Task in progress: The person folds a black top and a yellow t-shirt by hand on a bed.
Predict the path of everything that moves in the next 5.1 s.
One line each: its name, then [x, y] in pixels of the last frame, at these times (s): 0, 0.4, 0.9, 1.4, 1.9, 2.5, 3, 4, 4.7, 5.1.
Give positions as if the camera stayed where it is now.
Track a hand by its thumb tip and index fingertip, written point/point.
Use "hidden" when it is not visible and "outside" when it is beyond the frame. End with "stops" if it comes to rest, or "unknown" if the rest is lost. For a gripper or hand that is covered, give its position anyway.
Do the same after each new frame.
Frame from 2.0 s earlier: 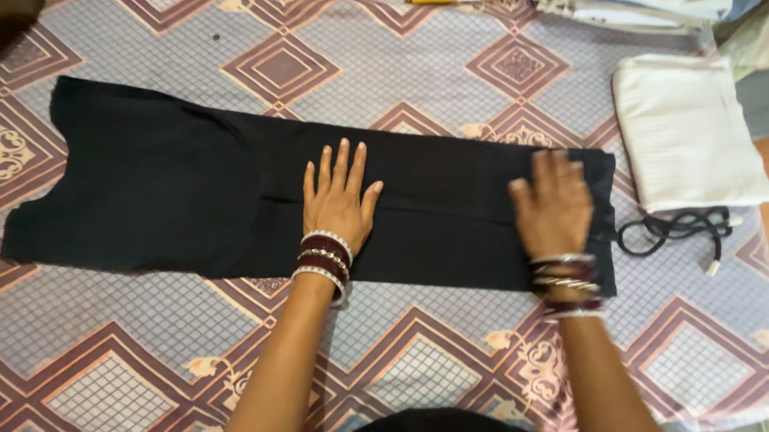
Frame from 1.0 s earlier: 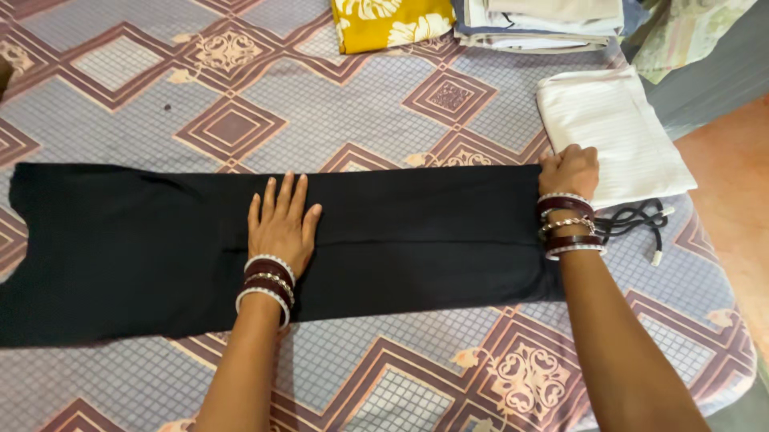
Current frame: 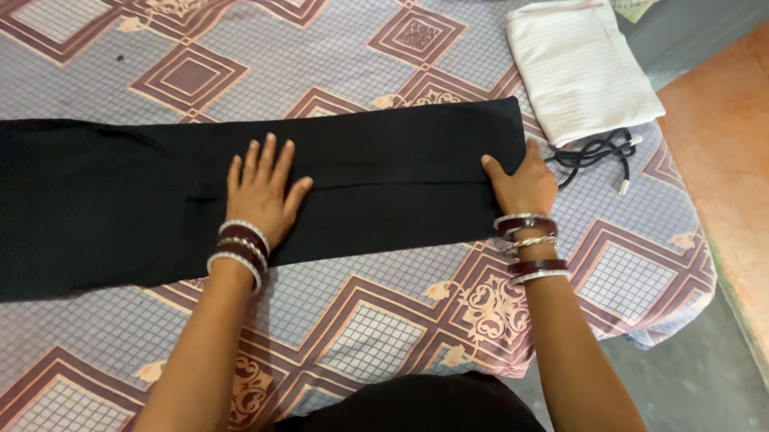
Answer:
black top: [234, 198] [336, 192] [286, 228] [226, 223] [206, 228] [213, 228] [223, 212] [240, 211] [235, 221] [178, 223]
left hand: [307, 181]/[286, 141] [347, 208]/[338, 173] [254, 179]/[304, 162] [121, 210]/[132, 189] [232, 236]/[216, 191] [176, 244]/[163, 198] [226, 225]/[226, 185] [191, 202]/[176, 162] [185, 204]/[177, 165] [219, 194]/[227, 176]
right hand: [484, 160]/[528, 140] [606, 110]/[602, 105] [359, 155]/[366, 128] [345, 204]/[344, 178] [323, 212]/[324, 183] [192, 227]/[189, 187] [353, 177]/[363, 149] [348, 158]/[381, 125] [359, 183]/[392, 159] [264, 228]/[280, 181]

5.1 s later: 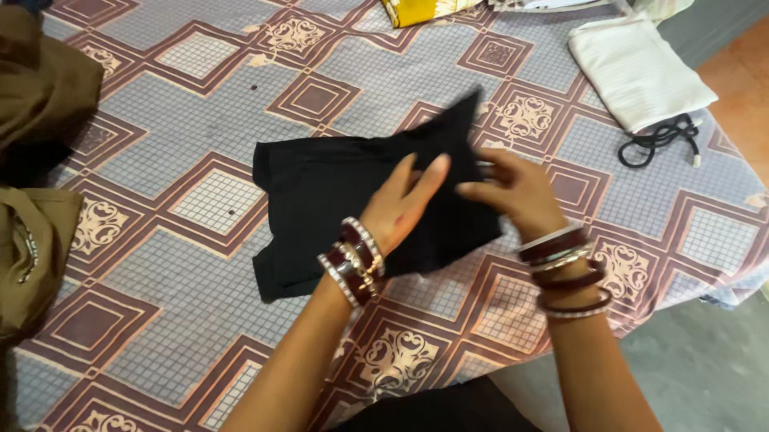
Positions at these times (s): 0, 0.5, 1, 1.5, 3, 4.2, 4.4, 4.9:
black top: [379, 206] [514, 96] [396, 236] [465, 197] [461, 191] [491, 176] [475, 169] [462, 166]
left hand: [428, 174]/[405, 167] outside [278, 225]/[278, 220] [450, 190]/[426, 148] [444, 171]/[437, 139] [484, 247]/[483, 219] [467, 213]/[462, 182] [439, 177]/[426, 145]
right hand: [468, 197]/[466, 162] [557, 62]/[535, 24] [431, 209]/[438, 178] [421, 221]/[425, 192] [450, 168]/[460, 137] [548, 180]/[549, 158] [471, 203]/[466, 169] [452, 170]/[462, 139]

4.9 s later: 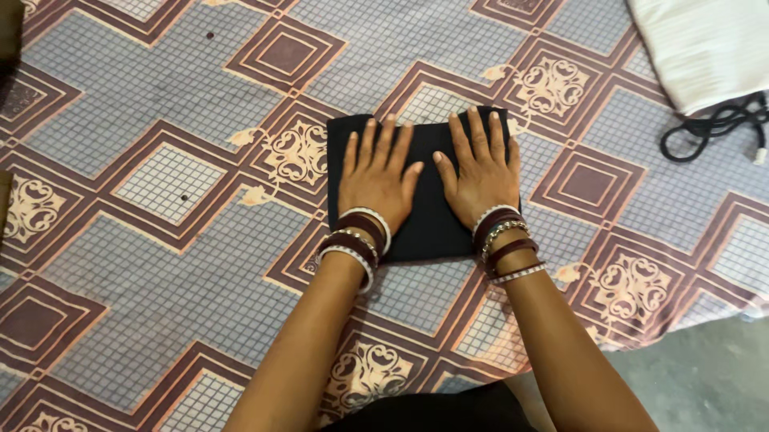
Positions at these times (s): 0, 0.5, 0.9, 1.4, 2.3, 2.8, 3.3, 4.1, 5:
black top: [425, 188] [425, 190] [447, 202] [625, 135] [684, 21] [712, 0] stops
left hand: [420, 167]/[407, 125] [377, 220]/[339, 181] [397, 233]/[386, 222] [599, 88]/[584, 78] outside [601, 16]/outside [262, 210]/[224, 193] [163, 196]/[121, 167] outside
right hand: [437, 157]/[455, 116] [465, 186]/[520, 150] [507, 183]/[489, 171] [763, 131]/[744, 97] outside [749, 99]/outside [512, 190]/[506, 144] [252, 254]/[231, 186] [246, 260]/[217, 172]

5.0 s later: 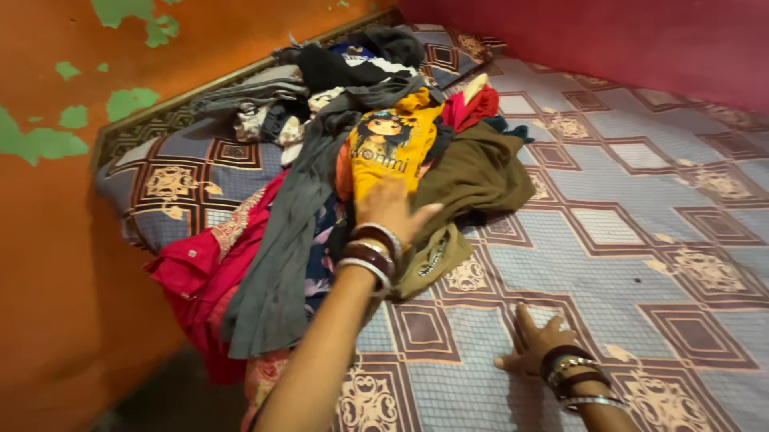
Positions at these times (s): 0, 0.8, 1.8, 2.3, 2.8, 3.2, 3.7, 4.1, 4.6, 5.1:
yellow t-shirt: [390, 150] [551, 376] [637, 324] [631, 352] [731, 196] [681, 349] [683, 353] [638, 345] [638, 307] [684, 244]
left hand: [433, 212]/[404, 190] [579, 369]/[574, 356] [600, 274]/[605, 274] [547, 152]/[558, 154] unknown
right hand: [494, 366]/[520, 302] [549, 327]/[538, 324] [549, 335]/[552, 307] outside/[722, 431] outside outside [643, 397]/[661, 375] [652, 399]/[661, 383] [664, 382]/[665, 371] [631, 372]/[647, 347]

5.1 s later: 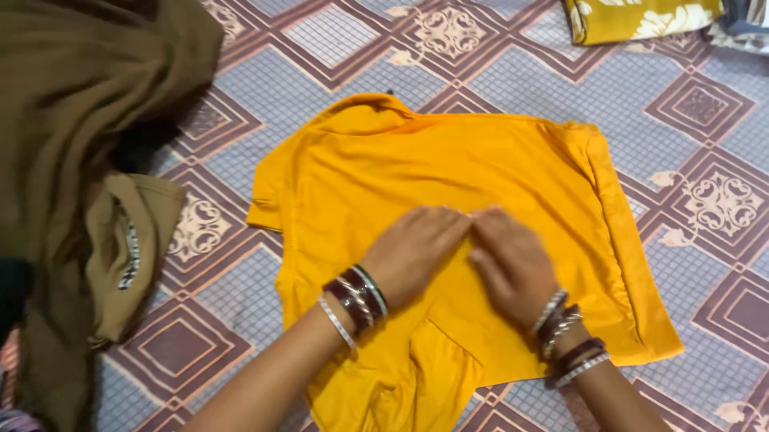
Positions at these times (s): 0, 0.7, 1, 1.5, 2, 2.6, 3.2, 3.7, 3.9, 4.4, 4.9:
yellow t-shirt: [451, 240] [455, 238] [454, 235] [471, 274] [475, 319] [476, 256] [470, 306] [472, 315] [480, 310] [481, 321] [486, 313]
left hand: [431, 234]/[446, 201] [408, 258]/[399, 214] [413, 303]/[389, 263] outside/[406, 429] outside [347, 274]/[310, 254] [314, 346]/[294, 330] [421, 403]/[417, 350] [316, 381]/[301, 332] [344, 318]/[321, 284] [332, 320]/[321, 294]
right hand: [482, 252]/[485, 217] [529, 261]/[549, 217] [529, 289]/[550, 248] [614, 363]/[606, 327] [657, 378]/[632, 353] [648, 287]/[669, 247] [671, 330]/[665, 308] [518, 373]/[532, 331] [563, 336]/[582, 296] [386, 269]/[390, 251] [378, 185]/[391, 176]

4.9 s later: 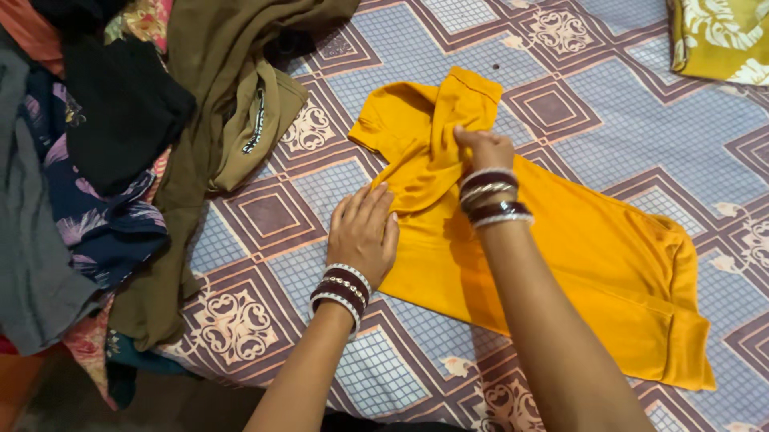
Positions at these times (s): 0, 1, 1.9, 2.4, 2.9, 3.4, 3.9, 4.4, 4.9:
yellow t-shirt: [529, 258] [524, 251] [532, 250] [542, 244] [544, 253] [537, 257] [534, 250] [520, 246] [533, 268]
left hand: [393, 217]/[389, 194] [403, 253]/[410, 233] [459, 243]/[443, 205] [591, 272]/[589, 240] [597, 278]/[593, 246] [591, 277]/[586, 243] [496, 197]/[493, 166] [555, 180]/[561, 150] [436, 147]/[428, 146]
right hand: [460, 125]/[470, 126] [636, 279]/[648, 264] [646, 308]/[680, 275] [625, 271]/[638, 244] [668, 238]/[688, 212] [673, 233]/[685, 211] [646, 267]/[653, 230] [660, 244]/[674, 213] [681, 262]/[688, 241]

